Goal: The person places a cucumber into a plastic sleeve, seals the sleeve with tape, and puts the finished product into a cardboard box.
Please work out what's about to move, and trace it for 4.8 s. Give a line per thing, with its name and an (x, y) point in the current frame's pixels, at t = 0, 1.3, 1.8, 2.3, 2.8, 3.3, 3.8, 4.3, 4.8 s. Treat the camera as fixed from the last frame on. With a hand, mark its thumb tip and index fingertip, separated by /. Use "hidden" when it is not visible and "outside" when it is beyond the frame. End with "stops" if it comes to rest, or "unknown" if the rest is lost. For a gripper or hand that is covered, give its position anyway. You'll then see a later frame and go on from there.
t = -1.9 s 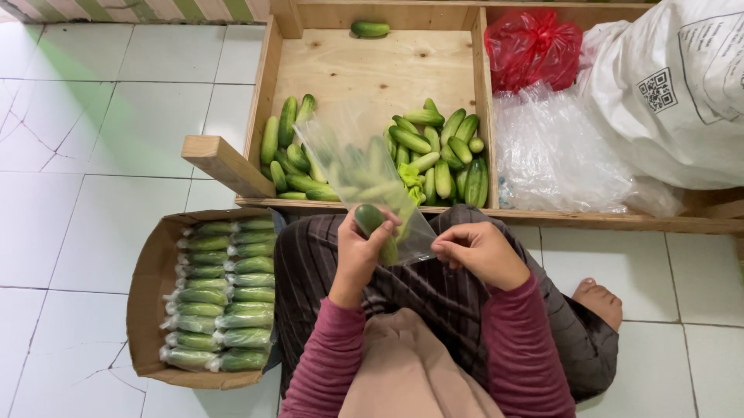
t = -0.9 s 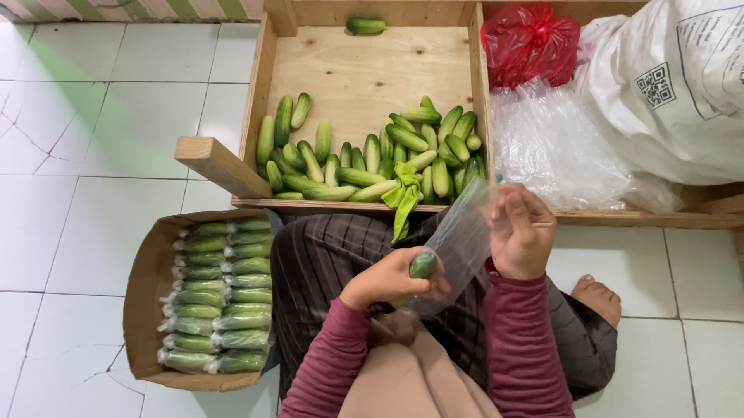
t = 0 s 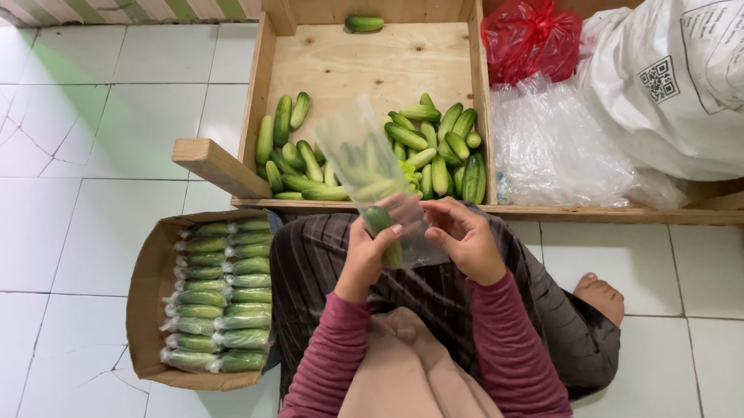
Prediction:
dark-tipped green cucumber: (384, 235) (399, 232) (383, 224) (372, 238) (363, 233) (422, 260) (420, 274) (423, 278) (397, 259)
clear plastic sleeve: (374, 180) (382, 180) (355, 173) (340, 190) (323, 188) (437, 217) (449, 240) (453, 262) (431, 253)
left hand: (406, 226)/(400, 193) (391, 220)/(408, 199) (389, 210)/(371, 205) (369, 205)/(371, 195) (358, 206)/(357, 199) (434, 248)/(438, 253) (451, 264)/(440, 279) (453, 277)/(446, 285) (423, 263)/(426, 260)
right hand: (421, 229)/(420, 203) (400, 229)/(400, 211) (385, 250)/(389, 217) (380, 252)/(378, 228) (386, 253)/(386, 241) (428, 221)/(427, 219) (451, 232)/(456, 191) (475, 230)/(473, 235) (470, 263)/(470, 255)

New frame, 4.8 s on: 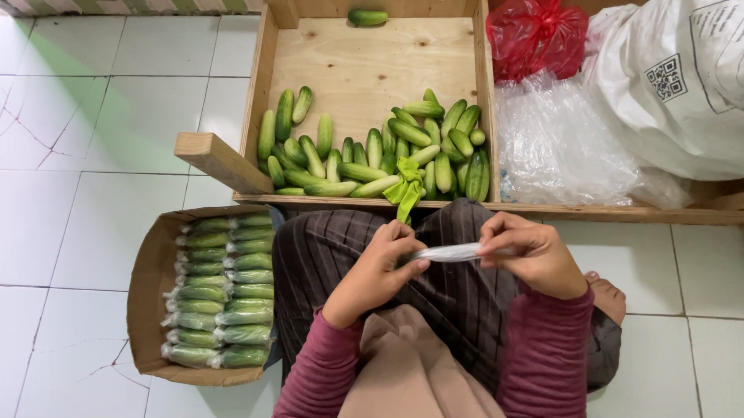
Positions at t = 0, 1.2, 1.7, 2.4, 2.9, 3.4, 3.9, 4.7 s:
dark-tipped green cucumber: (402, 259) (420, 214) (425, 219) (412, 237) (416, 245) (416, 266) (408, 261) (399, 274)
clear plastic sleeve: (436, 253) (413, 210) (417, 215) (410, 227) (415, 236) (417, 256) (410, 252) (399, 267)
left hand: (428, 263)/(431, 259) (400, 197)/(395, 194) (408, 204)/(403, 204) (415, 220)/(414, 217) (425, 234)/(416, 221) (424, 236)/(418, 229) (419, 242)/(415, 232) (409, 224)/(404, 215)
right hand: (475, 264)/(476, 256) (402, 227)/(400, 228) (409, 235)/(413, 238) (416, 224)/(416, 224) (427, 220)/(423, 222) (424, 226)/(418, 217) (419, 233)/(421, 243) (413, 228)/(407, 217)

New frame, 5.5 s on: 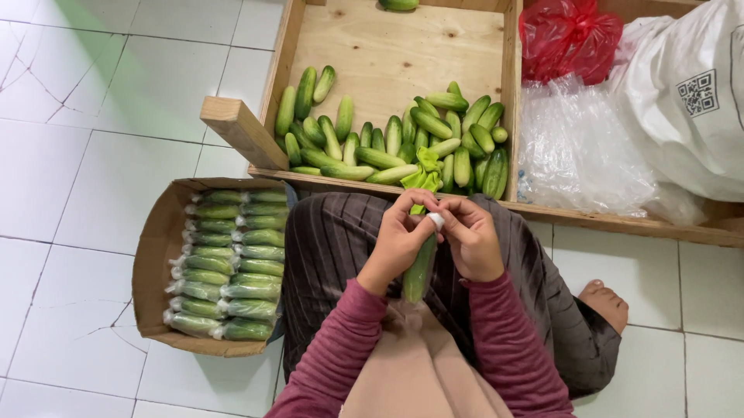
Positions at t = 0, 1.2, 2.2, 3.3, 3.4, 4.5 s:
dark-tipped green cucumber: (418, 267) (328, 245) (245, 272) (241, 283) (240, 283) (265, 284)
clear plastic sleeve: (421, 260) (320, 240) (239, 273) (235, 283) (234, 283) (260, 283)
left hand: (438, 214)/(437, 208) (330, 221)/(295, 197) (270, 304)/(266, 293) (264, 308)/(254, 293) (262, 308)/(250, 294) (320, 220)/(311, 201)
right hand: (440, 211)/(438, 210) (347, 253)/(350, 218) (264, 274)/(263, 258) (273, 277)/(263, 268) (270, 275)/(264, 269) (377, 197)/(385, 177)

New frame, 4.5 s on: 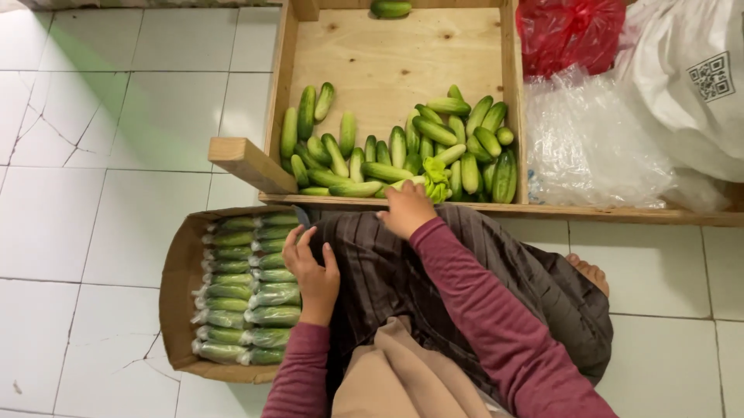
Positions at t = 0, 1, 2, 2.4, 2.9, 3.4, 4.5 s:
lime green cloth: (436, 180) (426, 179) (446, 173) (396, 172) (411, 166) (396, 165) (413, 171)
light green cucumber: (435, 131) (433, 136) (411, 155) (391, 200) (400, 197) hidden (397, 204)
left hand: (325, 246)/(314, 229) (420, 138)/(433, 131) (406, 145)/(409, 143) (383, 183)/(388, 176) (399, 187)/(403, 179) (386, 177)/(385, 162) (396, 177)/(401, 170)
right hand: (380, 215)/(386, 194) (435, 177)/(443, 168) (479, 152)/(472, 157) (402, 172)/(407, 160) (401, 172)/(418, 168) (430, 163)/(446, 138) (414, 162)/(436, 144)

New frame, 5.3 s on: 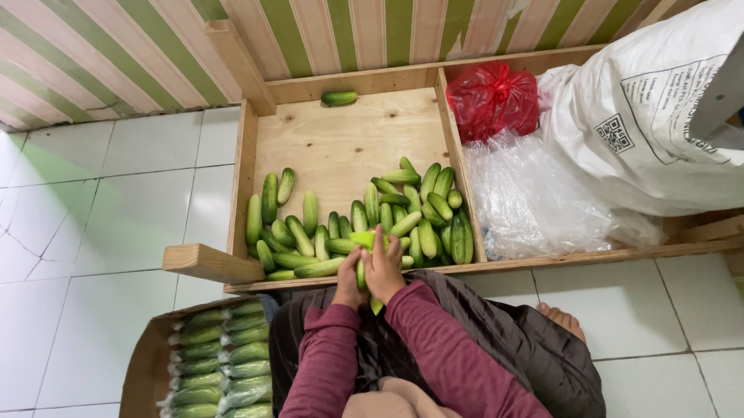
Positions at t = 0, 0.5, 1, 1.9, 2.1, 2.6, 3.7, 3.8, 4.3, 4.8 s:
lime green cloth: (370, 244) (373, 243) (374, 243) (359, 253) (357, 254) (361, 253) (353, 262) (352, 263) (354, 261) (361, 247)
light green cucumber: (363, 271) (368, 271) (372, 263) (366, 267) (365, 264) (365, 267) (359, 258) (360, 258) (362, 254) (365, 261)
left hand: (361, 248)/(368, 241) (364, 247)/(375, 246) (371, 249)/(372, 223) (350, 243)/(362, 236) (353, 240)/(363, 232) (356, 243)/(363, 236) (353, 240)/(355, 233) (353, 239)/(355, 233) (352, 242)/(351, 230) (358, 241)/(364, 229)
right hand: (362, 252)/(376, 226) (372, 246)/(387, 218) (380, 248)/(380, 232) (376, 246)/(364, 235) (372, 250)/(363, 240) (374, 251)/(366, 241) (367, 267)/(355, 258) (368, 264)/(356, 256) (353, 272)/(357, 256) (366, 261)/(365, 245)

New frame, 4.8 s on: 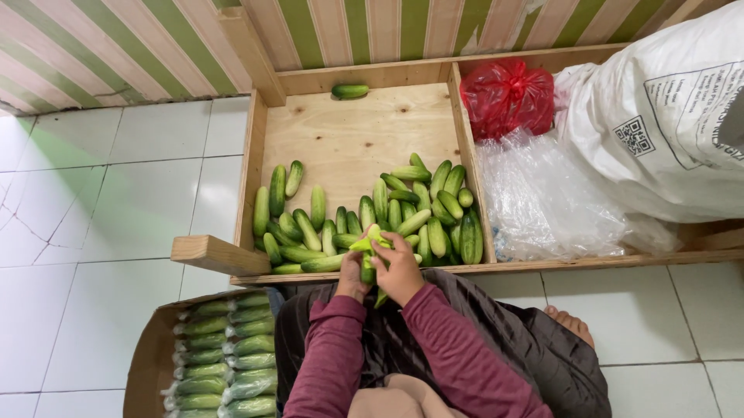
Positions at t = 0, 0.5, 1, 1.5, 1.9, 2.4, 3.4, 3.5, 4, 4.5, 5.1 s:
lime green cloth: (367, 244) (364, 246) (363, 249) (368, 243) (373, 242) (372, 235) (363, 248) (360, 261) (378, 237) (385, 240) (385, 240)
light green cucumber: (370, 258) (371, 259) (371, 260) (373, 265) (379, 268) (381, 267) (370, 257) (360, 246) (368, 251) (465, 252) (520, 292)
left hand: (364, 237)/(370, 225) (364, 239)/(370, 227) (364, 243)/(367, 229) (367, 246)/(367, 230) (374, 246)/(376, 230) (371, 247)/(370, 234) (358, 236)/(361, 229) (344, 234)/(347, 228) (356, 240)/(350, 229) (439, 213)/(445, 213) (520, 206)/(512, 183)
right hand: (372, 258)/(371, 242) (373, 260)/(368, 246) (372, 260)/(366, 247) (376, 254)/(372, 240) (382, 247)/(379, 232) (384, 244)/(380, 230) (374, 256)/(371, 244) (371, 268)/(366, 256) (388, 244)/(384, 236) (464, 250)/(457, 253) (523, 285)/(509, 286)

